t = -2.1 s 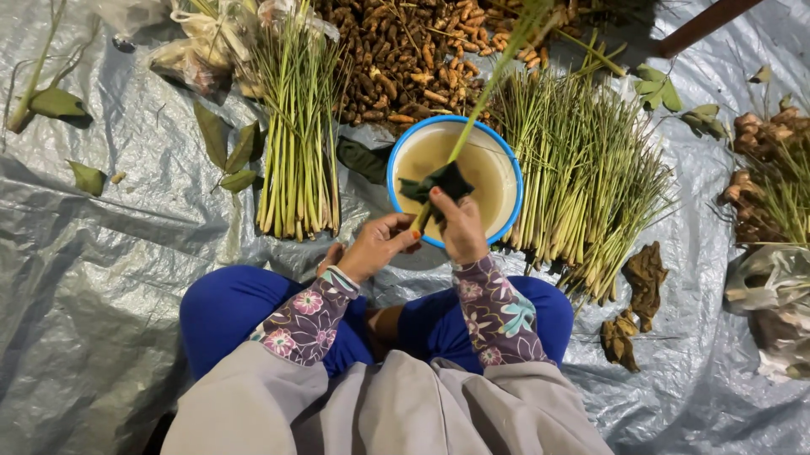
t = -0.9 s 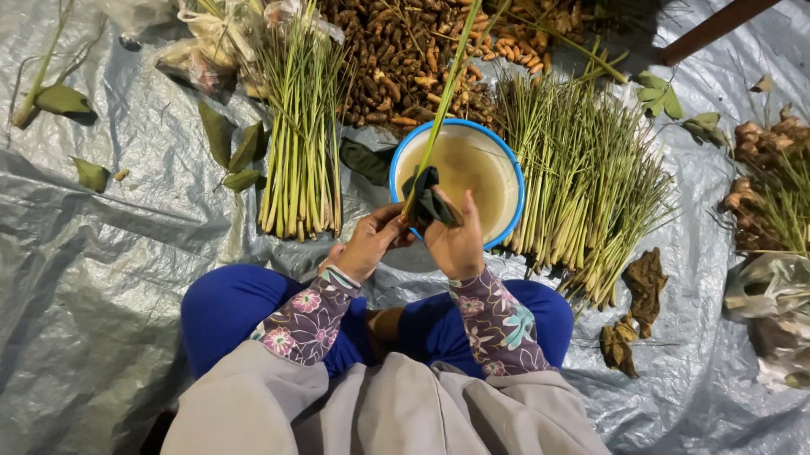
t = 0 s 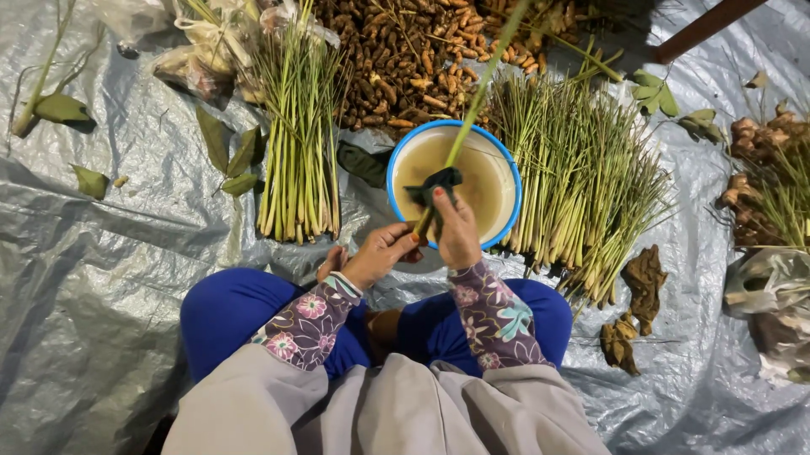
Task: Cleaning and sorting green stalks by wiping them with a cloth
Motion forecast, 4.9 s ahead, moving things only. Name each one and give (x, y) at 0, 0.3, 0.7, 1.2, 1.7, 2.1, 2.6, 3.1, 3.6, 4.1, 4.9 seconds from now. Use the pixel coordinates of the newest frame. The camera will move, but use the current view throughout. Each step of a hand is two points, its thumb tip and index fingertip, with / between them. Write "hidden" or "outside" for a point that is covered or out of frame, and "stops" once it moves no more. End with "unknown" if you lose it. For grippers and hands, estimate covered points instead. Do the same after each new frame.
green lemongrass stalk: (466, 126) (486, 140) (493, 148) (324, 177) (338, 194) (333, 185) (388, 218) (397, 216) (405, 220) (417, 232) (421, 223)
dark green wiping cloth: (435, 188) (462, 176) (477, 176) (393, 225) (460, 177) (473, 190) (452, 193) (489, 184) (484, 185) (501, 181) (507, 186)
left hand: (417, 235)/(422, 229) (427, 250)/(433, 239) (435, 264)/(441, 264) (389, 205)/(392, 202) (345, 186)/(358, 189) (320, 176)/(339, 175) (385, 210)/(399, 212) (384, 208)/(402, 212) (417, 229)/(409, 199) (426, 232)/(434, 227) (423, 228)/(429, 226)
right hand: (433, 181)/(430, 184) (467, 179)/(462, 175) (481, 174)/(470, 175) (382, 234)/(393, 238) (449, 197)/(446, 175) (438, 186)/(476, 179) (448, 191)/(438, 183) (501, 177)/(488, 177) (492, 184)/(479, 178) (513, 178)/(498, 172) (529, 181)/(507, 163)

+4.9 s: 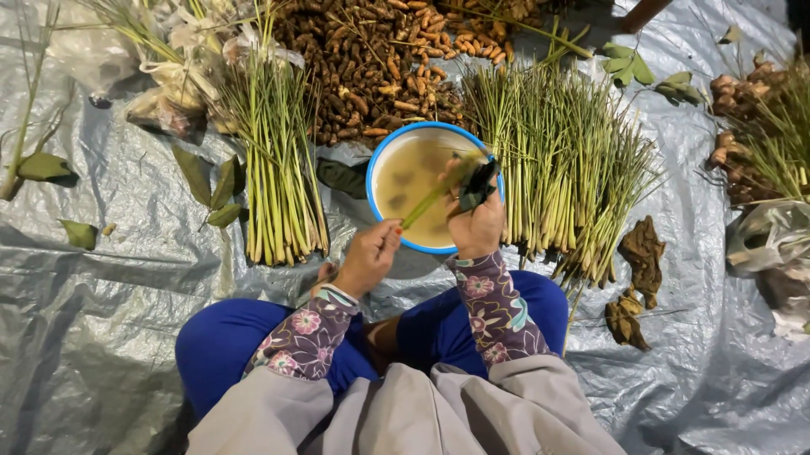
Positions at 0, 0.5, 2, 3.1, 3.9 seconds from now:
green lemongrass stalk: (397, 230) (390, 238) (414, 259) (405, 250) (400, 247)
dark green wiping cloth: (477, 182) (432, 195) (469, 187) (496, 175) (457, 183)
left hand: (400, 235)/(407, 232) (390, 217)/(402, 217) (420, 259)/(425, 245) (412, 256)/(415, 244) (409, 254)/(411, 236)
right hand: (498, 174)/(473, 160) (468, 183)/(450, 168) (486, 172)/(458, 174) (484, 165)/(480, 166) (443, 173)/(439, 175)

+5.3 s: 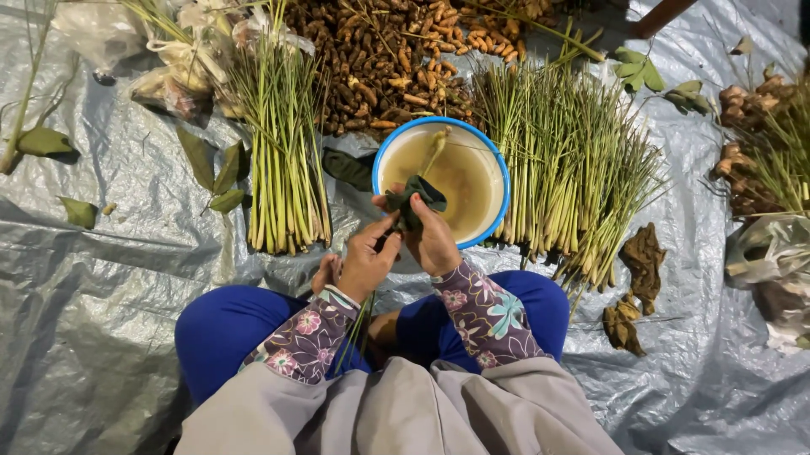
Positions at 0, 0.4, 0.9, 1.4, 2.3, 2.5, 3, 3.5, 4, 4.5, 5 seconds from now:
green lemongrass stalk: (389, 235) (398, 250) (411, 248) (391, 238) (402, 249) (403, 247) (390, 235) (402, 243) (409, 250) (385, 235) (399, 248)
dark green wiping cloth: (416, 200) (445, 189) (472, 179) (410, 203) (452, 191) (456, 187) (417, 205) (445, 193) (469, 182) (440, 193) (436, 195)
left hand: (407, 237)/(410, 217) (410, 248)/(415, 227) (416, 248)/(419, 231) (400, 240)/(408, 238) (405, 244)/(415, 238) (404, 244)/(413, 237) (399, 233)/(401, 219) (411, 247)/(415, 226) (414, 256)/(422, 234) (393, 234)/(395, 208) (409, 249)/(414, 224)
right hand: (412, 196)/(393, 186) (439, 179)/(431, 178) (479, 165)/(456, 164) (390, 199)/(390, 202) (456, 174)/(439, 183) (474, 177)/(445, 190) (408, 193)/(408, 200) (446, 179)/(437, 188) (472, 170)/(460, 175) (451, 173)/(429, 177) (430, 184)/(432, 183)

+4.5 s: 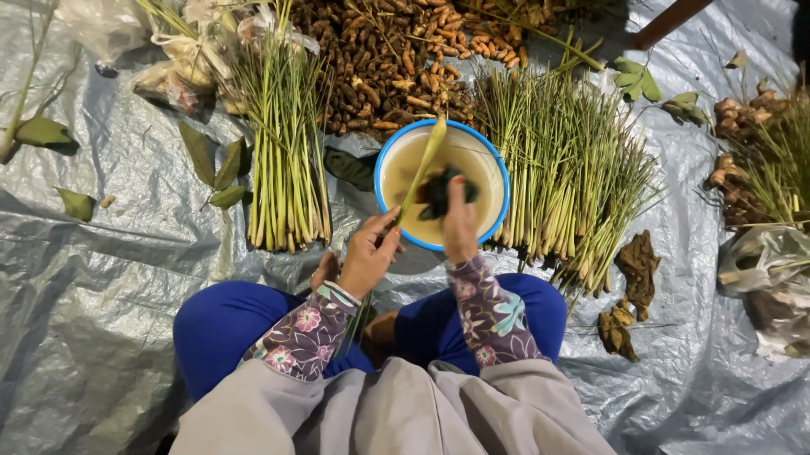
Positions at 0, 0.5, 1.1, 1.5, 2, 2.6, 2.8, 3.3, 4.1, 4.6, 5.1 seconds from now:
green lemongrass stalk: (389, 233) (402, 245) (416, 251) (405, 235) (404, 237) (414, 249) (412, 245) (402, 208) (280, 154) (397, 107) (451, 149)
dark green wiping cloth: (444, 192) (440, 194) (488, 182) (468, 187) (428, 202) (478, 183) (494, 180) (508, 178) (410, 223) (419, 207) (421, 208)
left hand: (397, 231)/(400, 206) (412, 247)/(418, 222) (421, 258)/(434, 238) (404, 240)/(411, 231) (410, 242)/(416, 225) (421, 254)/(430, 236) (416, 250)/(426, 234) (406, 221)/(402, 190) (390, 215)/(393, 199) (382, 214)/(385, 211) (408, 243)/(402, 249)
right hand: (457, 172)/(434, 176) (434, 183)/(436, 183) (491, 164)/(479, 163) (486, 166)/(464, 162) (422, 187)/(423, 171) (476, 167)/(475, 157) (501, 162)/(491, 157) (516, 162)/(508, 166) (404, 202)/(394, 208) (422, 190)/(409, 184) (410, 189)/(405, 185)

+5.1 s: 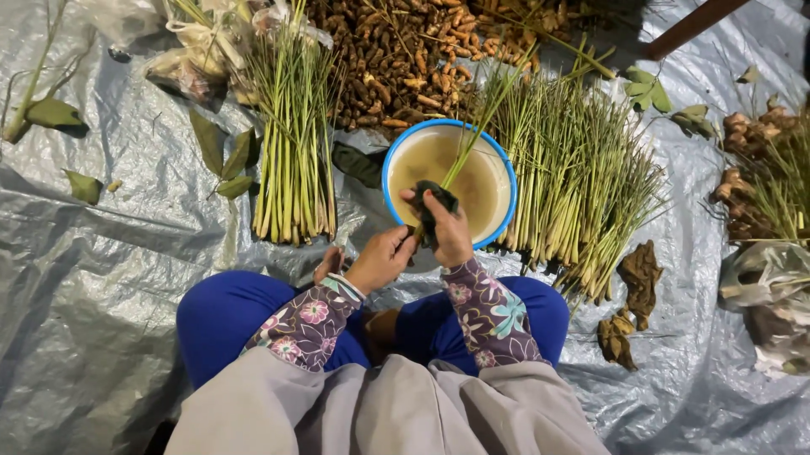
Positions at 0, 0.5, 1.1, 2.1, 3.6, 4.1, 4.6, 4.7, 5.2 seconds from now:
green lemongrass stalk: (464, 149) (479, 168) (473, 181) (465, 189) (462, 235) (481, 235) (492, 230) stops
dark green wiping cloth: (432, 207) (462, 196) (471, 192) (426, 253) (422, 280) (439, 268) (471, 237) (470, 235) (494, 211)
left hand: (417, 242)/(409, 247) (423, 254)/(423, 261) (422, 264)/(424, 268) (403, 266)/(406, 288) (406, 308)/(418, 310) (417, 308)/(421, 324) (424, 307)/(426, 316) (423, 308)/(426, 317) (412, 314)/(412, 323)
right hand: (421, 187)/(416, 183) (455, 175)/(446, 175) (470, 176)/(456, 170) (449, 244)/(444, 247) (426, 302)/(449, 271) (441, 271)/(436, 259) (481, 239)/(476, 234) (483, 234)/(478, 232) (507, 214)/(501, 213)

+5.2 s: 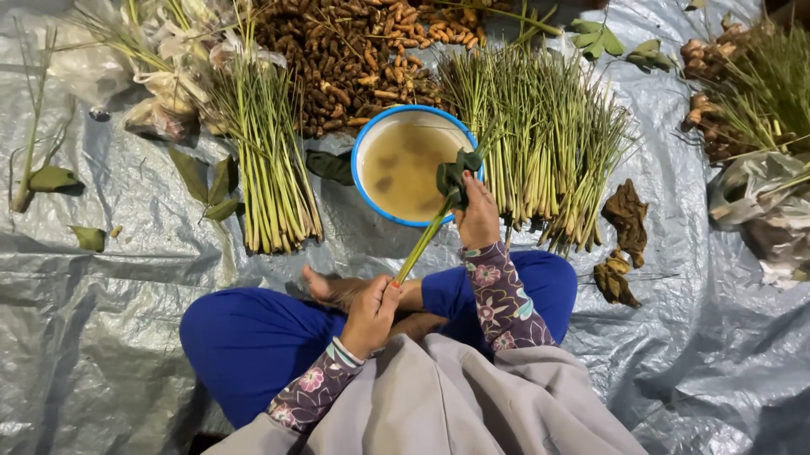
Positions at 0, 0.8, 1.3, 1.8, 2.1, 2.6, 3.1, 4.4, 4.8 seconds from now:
green lemongrass stalk: (457, 190) (452, 179) (380, 182) (407, 130) (430, 141) (438, 166) (455, 178) (455, 178) (393, 189)
dark green wiping cloth: (457, 176) (476, 136) (528, 109) (389, 226) (401, 216) (424, 195) (453, 172) (492, 121) (542, 113)
left hand: (393, 281)/(397, 291) (378, 284)/(384, 295) (339, 261)/(356, 271) (384, 248)/(385, 230) (401, 254)/(398, 243) (408, 268)/(406, 254) (406, 287)/(407, 269) (387, 293)/(388, 281) (359, 281)/(357, 268)
right hand: (469, 175)/(464, 176) (492, 130)/(481, 131) (498, 128)/(524, 106) (397, 230)/(392, 222) (405, 215)/(398, 213) (426, 186)/(423, 187) (456, 165)/(453, 167) (499, 106)/(497, 110) (549, 105)/(554, 109)

